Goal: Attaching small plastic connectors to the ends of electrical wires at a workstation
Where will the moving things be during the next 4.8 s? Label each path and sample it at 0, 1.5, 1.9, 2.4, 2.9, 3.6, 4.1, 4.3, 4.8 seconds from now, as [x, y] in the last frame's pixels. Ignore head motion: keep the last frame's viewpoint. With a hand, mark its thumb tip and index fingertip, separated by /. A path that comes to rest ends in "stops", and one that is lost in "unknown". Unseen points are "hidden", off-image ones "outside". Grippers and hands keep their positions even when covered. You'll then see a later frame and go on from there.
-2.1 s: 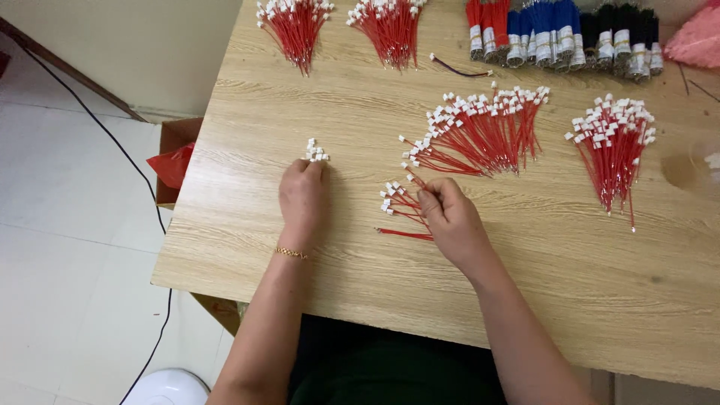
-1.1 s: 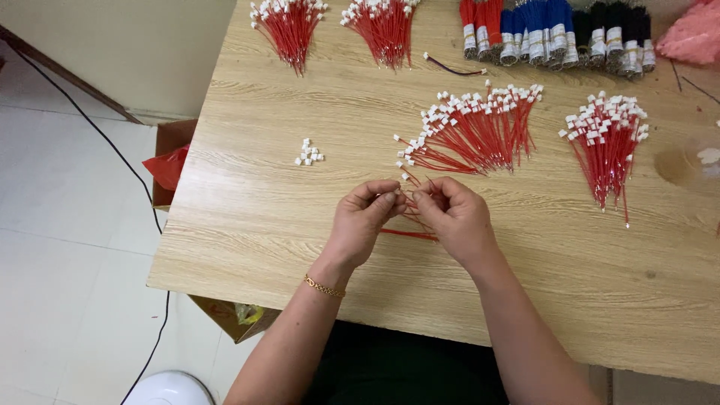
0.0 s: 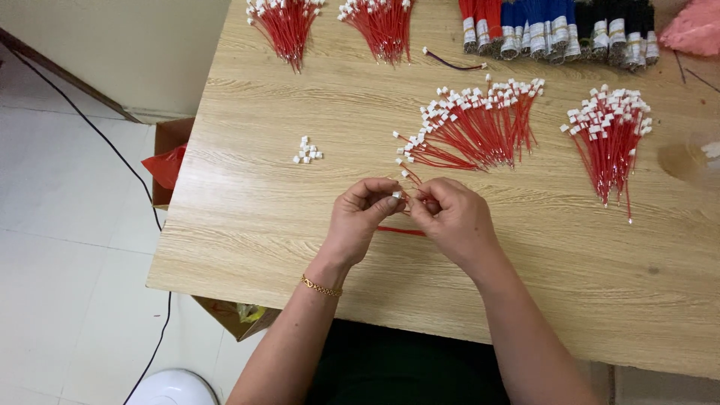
small white plastic connector: hidden hidden [375, 178] [402, 199] [401, 196] [399, 192] [406, 196] [407, 194] hidden
thin red wire: hidden [416, 180] [406, 190] [408, 198] [408, 195] [408, 192] [414, 195] [414, 193] hidden
left hand: [396, 199]/[395, 184] [320, 156]/[321, 154] [377, 184]/[377, 172] [398, 194]/[402, 189] [396, 192]/[401, 190] [392, 195]/[400, 182] [400, 198]/[404, 186] [404, 196]/[408, 185] [303, 164]/[286, 149]
right hand: [411, 202]/[418, 203] [420, 186]/[418, 181] [408, 196]/[407, 198] [406, 202]/[406, 199] [409, 200]/[410, 197] [411, 200]/[413, 200] [414, 201]/[420, 203] [411, 199]/[418, 201] [423, 188]/[417, 185]

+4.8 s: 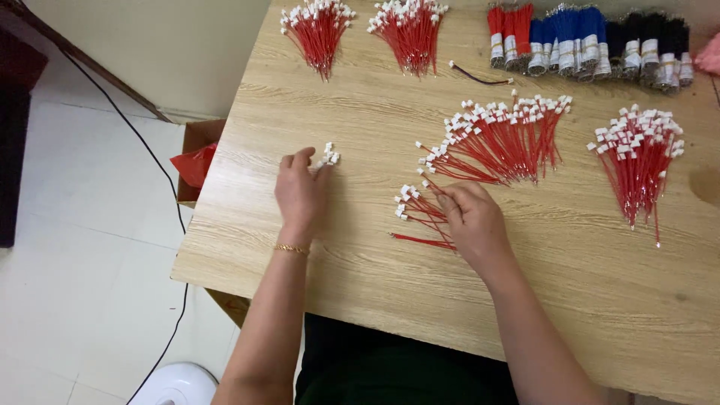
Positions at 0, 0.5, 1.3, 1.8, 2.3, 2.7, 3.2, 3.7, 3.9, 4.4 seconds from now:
small white plastic connector: hidden [327, 162] [416, 201] [422, 204] hidden hidden hidden hidden hidden hidden
small bunch of red wires with white connectors: [420, 207] [420, 207] hidden hidden [418, 209] [432, 190] [445, 192] stops
thin red wire: [438, 192] [426, 197] [427, 204] [429, 206] [429, 198] hidden hidden hidden hidden hidden
few thin red wires: [423, 241] [423, 241] [423, 241] [423, 241] [423, 241] [429, 241] [395, 236] [403, 224] [406, 218] [418, 214]
left hand: [326, 168]/[311, 153] [332, 168]/[328, 162] [409, 198]/[419, 191] [416, 200]/[424, 196] [391, 186]/[393, 170] [399, 241]/[397, 235] [393, 243]/[390, 217] [389, 201]/[399, 183] [371, 183]/[369, 160] [364, 191]/[367, 180]
right hand: [443, 197]/[438, 193] [432, 204]/[429, 200] [429, 210]/[432, 209] [427, 209]/[433, 211] [427, 206]/[430, 192] [442, 203]/[449, 195] [406, 240]/[418, 238] [407, 232]/[403, 233] [417, 223]/[410, 218] [425, 219]/[421, 216]

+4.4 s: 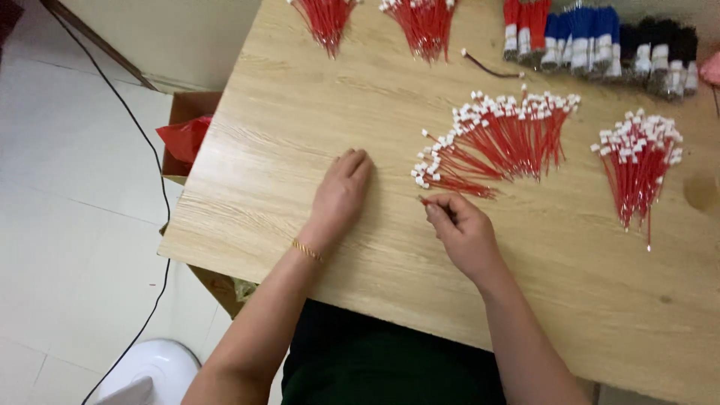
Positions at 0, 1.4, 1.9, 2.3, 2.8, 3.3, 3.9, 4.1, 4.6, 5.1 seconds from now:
small white plastic connector: hidden [403, 200] [421, 202] [422, 202] [421, 203] [427, 199] [429, 186] stops
few thin red wires: [428, 202] [449, 215] [458, 211] [462, 214] [461, 213] [462, 205] [462, 196] [443, 208] [441, 214] [447, 210]
left hand: [368, 176]/[372, 164] [406, 208]/[406, 196] [419, 207]/[422, 195] [420, 207]/[423, 196] [419, 208]/[423, 196] [422, 202]/[425, 187] [374, 195]/[372, 189] [374, 189]/[374, 188] [424, 208]/[425, 202] [418, 200]/[422, 195]
right hand: [432, 208]/[428, 205] [432, 217]/[434, 213] [443, 210]/[447, 211] [441, 212]/[447, 214] [441, 212]/[446, 212] [440, 205]/[442, 203] [459, 200]/[460, 193] [433, 210]/[433, 211] [431, 215]/[430, 214] [435, 214]/[438, 209]

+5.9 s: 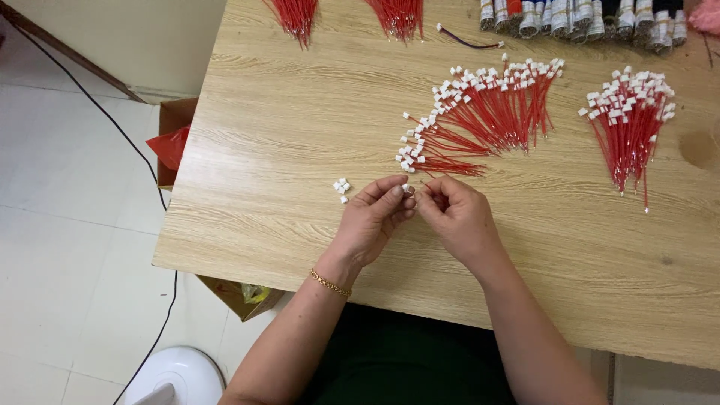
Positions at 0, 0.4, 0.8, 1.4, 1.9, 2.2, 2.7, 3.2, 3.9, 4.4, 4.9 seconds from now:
left hand: [398, 190]/[404, 179] [400, 192]/[403, 182] [403, 192]/[405, 184] [345, 203]/[341, 188] [349, 201]/[351, 198] [392, 200]/[395, 189] [403, 201]/[407, 194] [402, 196]/[401, 184] [392, 188]/[394, 180] [395, 193]/[400, 181] [404, 197]/[407, 187]
right hand: [416, 197]/[419, 202] [418, 195]/[422, 195] [414, 195]/[418, 197] [432, 174]/[429, 165] [415, 193]/[414, 194] [410, 200]/[409, 201] [413, 202]/[414, 197] [417, 193]/[419, 191] [416, 189]/[414, 192] [418, 198]/[420, 201] [414, 201]/[418, 203]

